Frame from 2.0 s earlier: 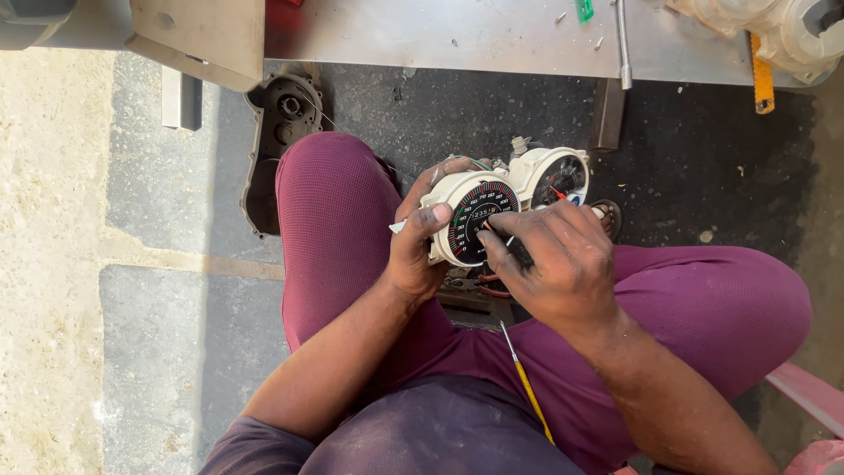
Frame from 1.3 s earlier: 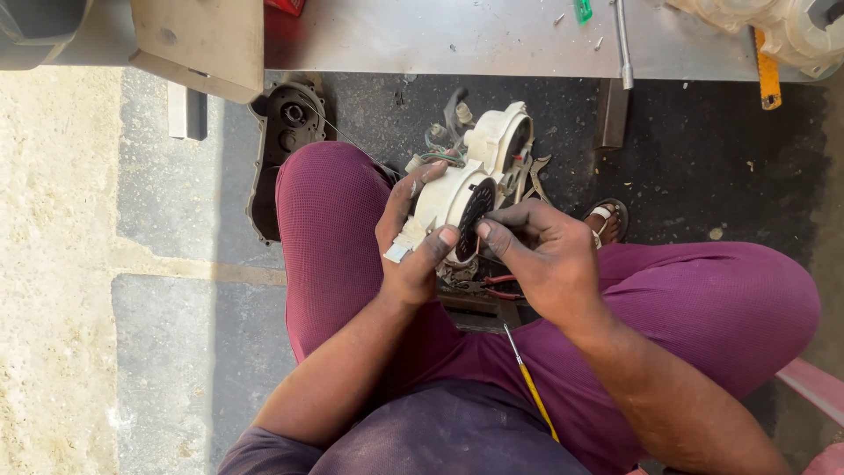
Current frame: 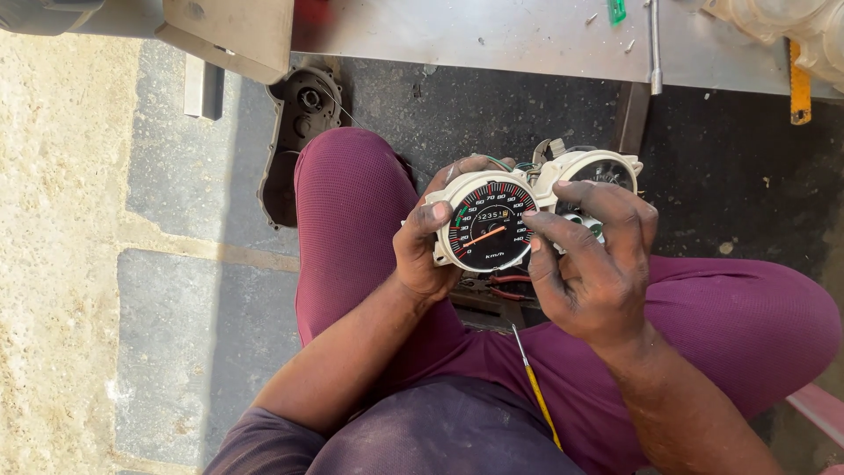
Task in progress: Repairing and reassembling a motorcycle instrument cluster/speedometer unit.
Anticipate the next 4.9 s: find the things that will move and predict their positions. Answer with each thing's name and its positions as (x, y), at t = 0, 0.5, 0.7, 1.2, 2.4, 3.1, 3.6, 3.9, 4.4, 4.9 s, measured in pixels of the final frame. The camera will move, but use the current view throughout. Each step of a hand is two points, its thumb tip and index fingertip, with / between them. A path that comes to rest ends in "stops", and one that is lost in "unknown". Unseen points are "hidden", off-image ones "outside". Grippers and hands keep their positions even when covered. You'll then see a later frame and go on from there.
orange speedometer needle: (484, 237) (482, 241) (487, 239) (490, 241) (492, 247) (498, 225) (490, 239) (505, 237) (495, 245) (496, 246)
right hand: (536, 239)/(533, 220) (511, 254)/(489, 237) (507, 256)/(479, 243) (508, 256)/(482, 251) (514, 251)/(510, 226) (523, 256)/(512, 234) (495, 268)/(478, 254) (514, 258)/(515, 234) (493, 271)/(502, 253) (497, 267)/(505, 254)

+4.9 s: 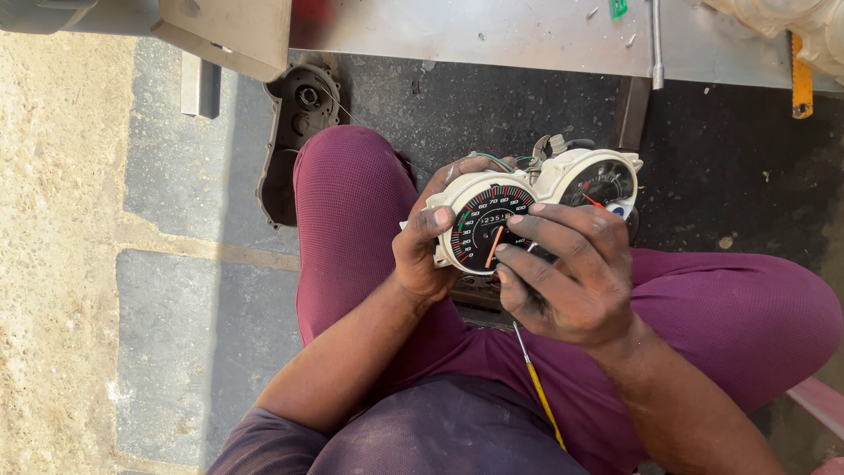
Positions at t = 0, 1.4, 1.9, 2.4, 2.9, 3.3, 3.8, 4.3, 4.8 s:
white twin-dial instrument cluster: (531, 211) (530, 212) (530, 210) (532, 210) (534, 210) (534, 211) (535, 211) (535, 219) (510, 211)
orange speedometer needle: (494, 245) (478, 243) (488, 241) (489, 240) (491, 241) (492, 242) (493, 243) (474, 243) (449, 234)
left hand: (441, 212)/(487, 161) (439, 210)/(485, 160) (438, 213)/(487, 160) (439, 212)/(488, 162) (443, 214)/(488, 163) (444, 214)/(490, 162) (442, 215)/(491, 163) (427, 208)/(485, 162) (402, 207)/(459, 154)
right hand: (496, 267)/(503, 254) (501, 262)/(489, 236) (494, 262)/(476, 242) (490, 265)/(475, 247) (491, 257)/(476, 252) (496, 255)/(478, 253) (494, 255)/(479, 253) (645, 186)/(666, 175) (577, 211)/(591, 192)

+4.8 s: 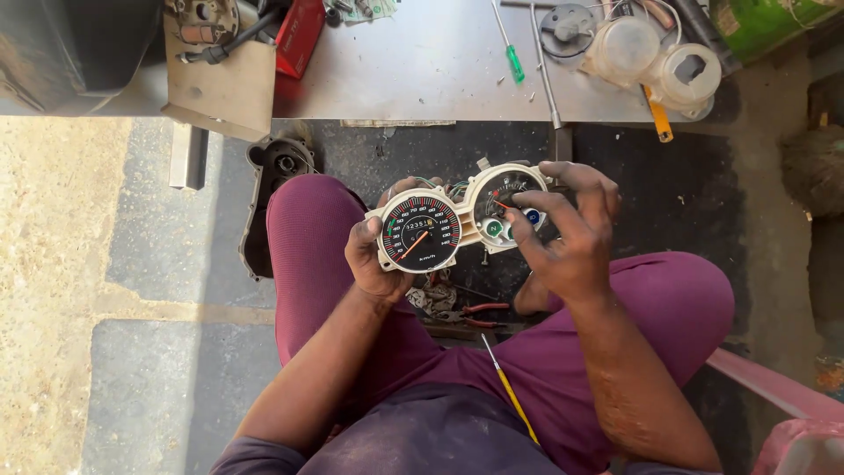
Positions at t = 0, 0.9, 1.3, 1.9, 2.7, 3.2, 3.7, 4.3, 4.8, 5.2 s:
white twin-dial instrument cluster: (462, 220) (450, 218) (435, 183) (438, 169) (460, 166) (455, 166) (456, 166) (457, 164) (463, 161) (463, 168)
orange speedometer needle: (414, 244) (399, 243) (386, 206) (390, 195) (406, 195) (402, 194) (405, 195) stops
gray indicator face plate: (567, 29) (567, 29) (567, 29) (571, 15) (508, 150) (507, 151) (505, 145) (505, 141) (511, 142) (509, 158)
left hand: (373, 221)/(417, 181) (357, 219)/(404, 178) (342, 184)/(383, 153) (346, 166)/(392, 129) (364, 172)/(405, 127) (359, 172)/(398, 125) (361, 173)/(401, 126) (364, 178)/(397, 128) (374, 175)/(407, 122) (368, 170)/(410, 124)
right hand: (513, 216)/(521, 200) (595, 182)/(607, 169) (602, 98)/(615, 70) (577, 71)/outside (471, 175)/(519, 110) (474, 186)/(536, 112) (465, 190)/(534, 115) (472, 180)/(534, 108) (514, 164)/(541, 99) (519, 169)/(520, 107)

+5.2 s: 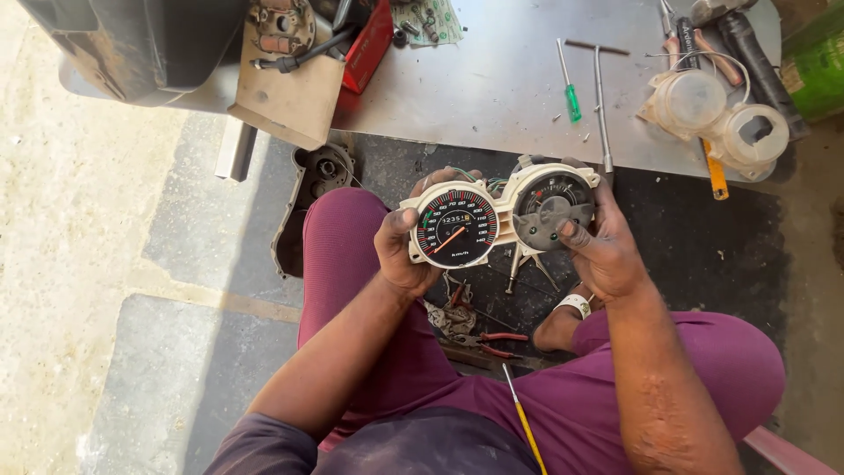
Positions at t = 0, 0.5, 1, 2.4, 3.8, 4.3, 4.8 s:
white twin-dial instrument cluster: (502, 219) (491, 229) (508, 249) (507, 254) (530, 245) (532, 247) (554, 277)
orange speedometer needle: (448, 240) (440, 251) (467, 264) hidden hidden hidden hidden
gray indicator face plate: (553, 218) (542, 218) (553, 245) (566, 241) (581, 251) (581, 255) (606, 279)
translucent twin-lens cluster cover: (716, 121) (716, 121) (716, 119) (497, 251) (537, 239) (543, 241) (564, 275)
left hand: (410, 213)/(455, 171) (404, 225)/(440, 184) (439, 233)/(473, 210) (401, 225)/(462, 200) (478, 252)/(432, 176) (482, 248)/(426, 179) (474, 281)/(436, 195)
right hand: (559, 227)/(564, 164) (686, 188)/(691, 193) (701, 187)/(745, 103) (548, 295)/(533, 218) (599, 268)/(609, 201) (598, 265)/(610, 209) (633, 265)/(648, 208)

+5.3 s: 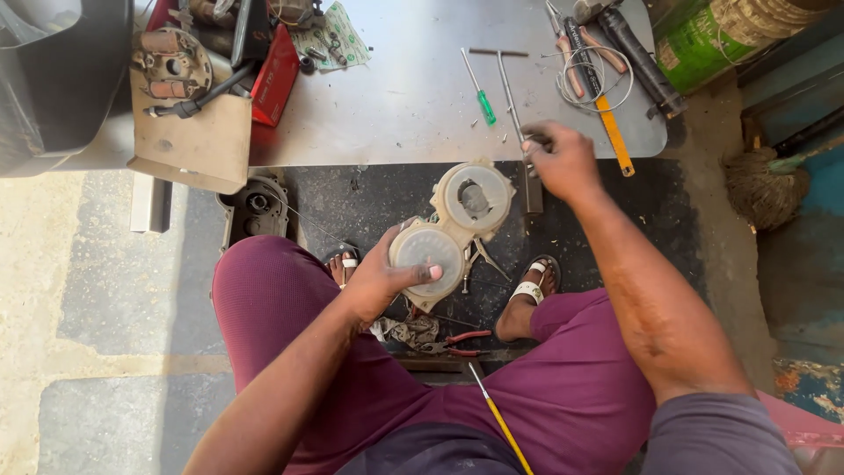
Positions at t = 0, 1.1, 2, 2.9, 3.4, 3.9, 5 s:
white twin-dial instrument cluster: (451, 237) (440, 240) (433, 240) (428, 206) (435, 200) (432, 201) (423, 198)
gray indicator face plate: (473, 199) hidden hidden (443, 164) (450, 158) (446, 163) (433, 158)
translucent twin-lens cluster cover: (451, 232) (449, 240) (439, 241) (429, 202) (436, 197) (434, 198) (424, 195)
small silver screw: (473, 124) (473, 124) (473, 124) (476, 209) (465, 226) hidden hidden
left hand: (438, 272)/(417, 225) (445, 292)/(414, 225) (440, 281)/(399, 226) (418, 251)/(388, 206) (429, 246)/(392, 198) (425, 247)/(388, 198) (414, 248)/(381, 196)
right hand: (523, 142)/(524, 127) (466, 228)/(468, 214) (453, 200)/(453, 190) (490, 204)/(481, 196) (476, 227)/(467, 221) (464, 230)/(463, 223) (513, 122)/(511, 117)

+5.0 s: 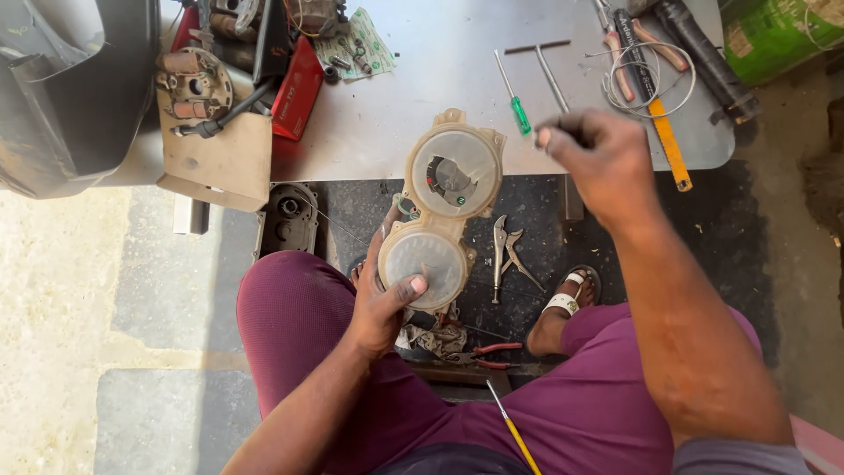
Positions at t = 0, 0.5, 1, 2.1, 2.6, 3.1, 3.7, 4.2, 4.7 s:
white twin-dial instrument cluster: (438, 222) (462, 228) (465, 234) (442, 227) (443, 222) (454, 233) (474, 249) stops
gray indicator face plate: (451, 178) hidden hidden (459, 184) (460, 179) (481, 192) (509, 219) stops
translucent twin-lens cluster cover: (439, 218) (474, 230) (474, 234) (443, 224) (446, 219) (459, 230) (479, 247) stops
long yellow screwdriver with green handle: (520, 441) (520, 441) (520, 441) (520, 441) outside (559, 444) (689, 253) (605, 209) (586, 215)
left hand: (420, 281)/(396, 213) (472, 295)/(431, 214) (473, 298)/(424, 212) (434, 277)/(404, 223) (436, 277)/(408, 221) (435, 281)/(425, 220) (456, 293)/(446, 228) stops
right hand: (546, 137)/(544, 130) (468, 249)/(469, 233) (463, 252)/(461, 241) (563, 204)/(570, 193) (551, 462)/(548, 450) (557, 430)/(558, 423) (634, 237)/(689, 203) (551, 214)/(581, 190) (532, 218)/(559, 199)

